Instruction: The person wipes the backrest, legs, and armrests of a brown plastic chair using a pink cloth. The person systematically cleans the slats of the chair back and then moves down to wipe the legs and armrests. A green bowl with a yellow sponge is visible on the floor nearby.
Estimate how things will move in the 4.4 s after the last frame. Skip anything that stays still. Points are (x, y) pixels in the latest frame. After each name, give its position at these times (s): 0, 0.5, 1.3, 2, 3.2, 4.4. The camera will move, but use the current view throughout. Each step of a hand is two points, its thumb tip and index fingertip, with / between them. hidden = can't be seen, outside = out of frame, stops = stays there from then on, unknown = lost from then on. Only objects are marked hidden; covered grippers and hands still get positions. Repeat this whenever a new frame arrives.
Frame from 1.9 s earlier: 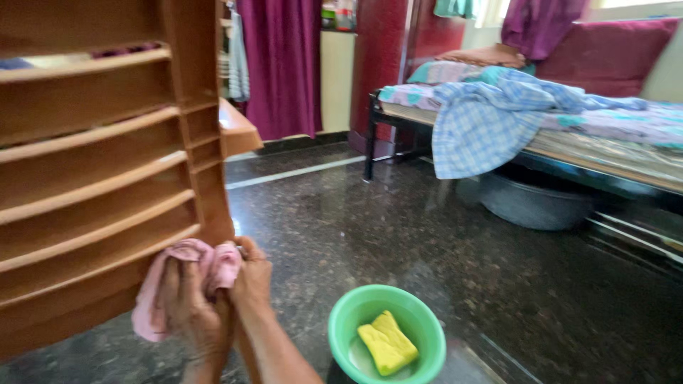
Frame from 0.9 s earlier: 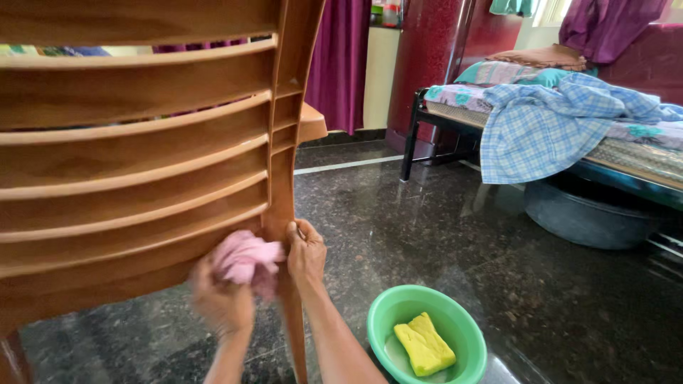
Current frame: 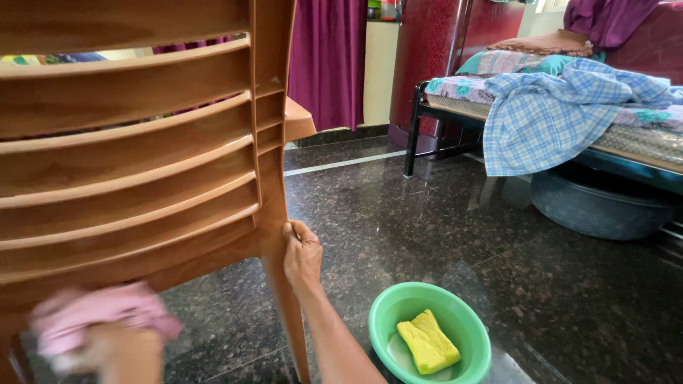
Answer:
pink cloth: (101, 313) (126, 290) (194, 268) (165, 279) (257, 265) (247, 278)
brown plastic chair: (144, 171) (117, 173) (157, 183) (154, 180) (134, 190) (141, 180)
left hand: (245, 302)/(232, 295) (251, 300)/(239, 290) (266, 273)/(252, 265) (251, 266)/(238, 257) (259, 261)/(242, 255) (277, 282)/(281, 284)
right hand: (288, 224)/(280, 224) (284, 221)/(280, 221) (283, 230)/(278, 232) (281, 233)/(276, 232) (276, 234)/(269, 236) (276, 231)/(268, 227)

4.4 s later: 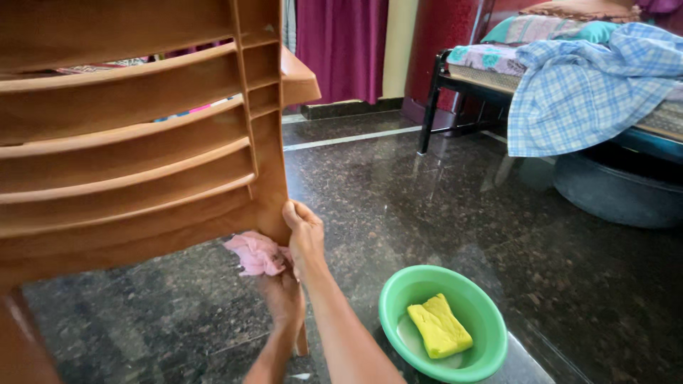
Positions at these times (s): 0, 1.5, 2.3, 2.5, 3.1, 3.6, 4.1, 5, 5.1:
pink cloth: (256, 254) (290, 301) (289, 350) (292, 281) (316, 254) (311, 330) (306, 338) (307, 226) (300, 226)
brown plastic chair: (144, 144) (211, 169) (242, 187) (241, 186) (250, 185) (233, 186) (229, 179) (160, 146) (145, 135)
left hand: (288, 260)/(292, 261) (309, 235)/(299, 237) (308, 241)/(301, 241) (304, 245)/(300, 243) (310, 242)/(299, 241) (306, 240)/(296, 241) (308, 239)/(298, 242) (301, 192)/(304, 183) (282, 197)/(286, 178)
right hand: (288, 205)/(280, 201) (300, 303)/(301, 297) (313, 347)/(318, 346) (298, 281)/(309, 276) (286, 271)/(295, 264) (308, 324)/(326, 321) (298, 330)/(311, 326) (284, 220)/(286, 216) (282, 222)/(283, 217)

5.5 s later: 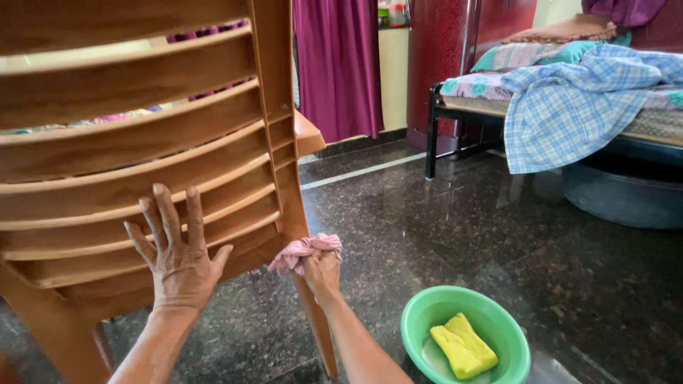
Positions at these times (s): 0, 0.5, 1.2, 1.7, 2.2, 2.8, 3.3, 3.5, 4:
pink cloth: (305, 251) (310, 267) (261, 293) (259, 260) (258, 287) (249, 256) (243, 223) (254, 268) (250, 256)
brown plastic chair: (155, 176) (186, 166) (161, 197) (180, 211) (230, 223) (228, 225) (210, 217) (213, 221) (213, 222)
left hand: (231, 248)/(188, 190) (212, 247)/(165, 186) (195, 264)/(139, 274) (235, 268)/(208, 268) (246, 295)/(243, 286) (239, 295)/(242, 297) (243, 293)/(245, 297) (239, 290)/(240, 291) (241, 291)/(241, 293)
right hand: (310, 248)/(305, 247) (310, 267)/(310, 262) (264, 282)/(263, 282) (240, 265)/(243, 260) (235, 278)/(240, 273) (235, 270)/(236, 260) (222, 234)/(227, 232) (235, 279)/(238, 261) (240, 270)/(238, 257)

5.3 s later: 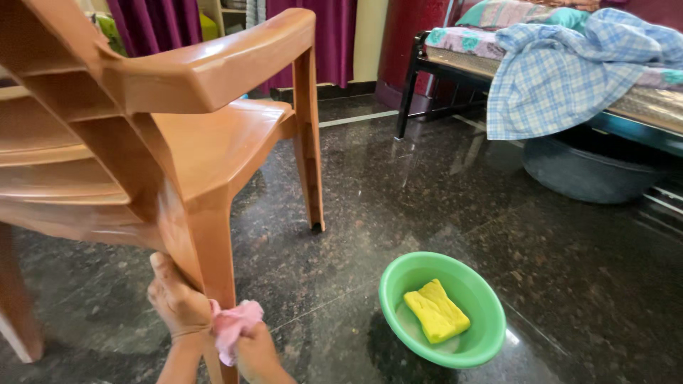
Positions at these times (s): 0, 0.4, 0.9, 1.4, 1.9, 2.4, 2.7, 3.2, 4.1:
pink cloth: (235, 324) (231, 252) (224, 255) (216, 207) (238, 315) (236, 332) (235, 312) (213, 276) (251, 351)
brown plastic chair: (160, 155) (169, 157) (177, 160) (168, 160) (167, 166) (172, 159) (177, 155) (192, 156) (209, 164)
left hand: (155, 261)/(193, 264) (171, 256)/(196, 263) (172, 260)/(200, 258) (166, 262)/(200, 261) (164, 267)/(192, 262) (178, 281)/(195, 281) (182, 279)/(193, 287) (161, 286)/(197, 281) (229, 297)/(201, 297)
right hand: (222, 326)/(217, 304) (216, 244)/(216, 226) (230, 270)/(233, 249) (212, 235)/(204, 230) (234, 308)/(228, 315) (225, 331)/(236, 322) (232, 310)/(233, 297) (207, 291)/(211, 280) (231, 358)/(234, 337)

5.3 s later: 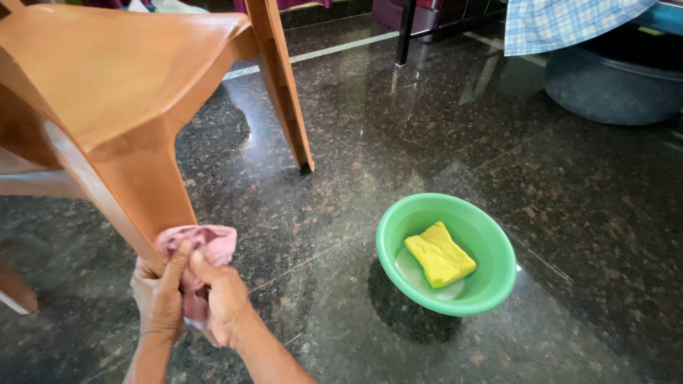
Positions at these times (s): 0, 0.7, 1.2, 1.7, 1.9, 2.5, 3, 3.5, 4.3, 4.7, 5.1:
pink cloth: (198, 253) (217, 267) (211, 271) (227, 301) (237, 308) (210, 270) (244, 322) (251, 314) (234, 338) (224, 350) (195, 281)
brown plastic chair: (123, 96) (129, 107) (123, 118) (119, 114) (118, 118) (133, 151) (134, 135) (135, 141) (123, 124) (122, 112) (121, 114)
left hand: (185, 249)/(179, 251) (189, 244)/(183, 248) (139, 257)/(171, 244) (144, 260)/(174, 262) (147, 261)/(175, 262) (150, 259)/(177, 267) (155, 261)/(184, 263) (152, 264)/(187, 266) (147, 269)/(185, 264) (146, 271)/(178, 274) (137, 271)/(169, 249)
right hand: (199, 259)/(188, 271) (222, 264)/(219, 251) (191, 275)/(183, 256) (209, 306)/(220, 295) (215, 313)/(219, 301) (204, 286)/(193, 266) (231, 334)/(225, 329) (229, 332)/(232, 329) (239, 312)/(224, 322) (216, 312)/(222, 316) (205, 286)/(185, 270)

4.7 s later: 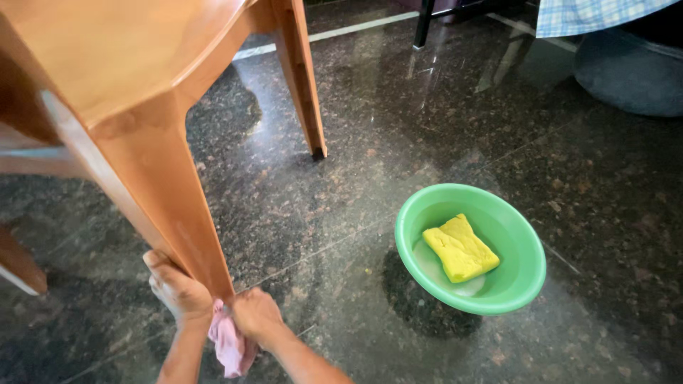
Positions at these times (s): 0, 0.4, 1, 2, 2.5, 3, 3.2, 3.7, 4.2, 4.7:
pink cloth: (229, 339) (202, 267) (130, 127) (209, 250) (129, 159) (175, 173) (196, 164) (210, 256) (228, 289) (151, 132)
brown plastic chair: (128, 85) (127, 88) (129, 66) (142, 78) (148, 71) (138, 87) (151, 88) (134, 78) (134, 76) (99, 46)
left hand: (151, 255)/(184, 259) (141, 255)/(175, 233) (169, 254)/(180, 254) (151, 259)/(182, 259) (142, 263)/(169, 235) (141, 165)/(138, 167) (166, 183)/(157, 174) (163, 170)/(160, 209) (140, 187)/(155, 202) (145, 180)/(159, 176)
right hand: (222, 300)/(227, 304) (212, 274)/(192, 256) (150, 162)/(130, 124) (214, 272)/(206, 241) (132, 193)/(143, 164) (171, 215)/(146, 190) (192, 243)/(179, 214) (208, 270)/(204, 251) (235, 302)/(216, 295) (171, 163)/(138, 130)

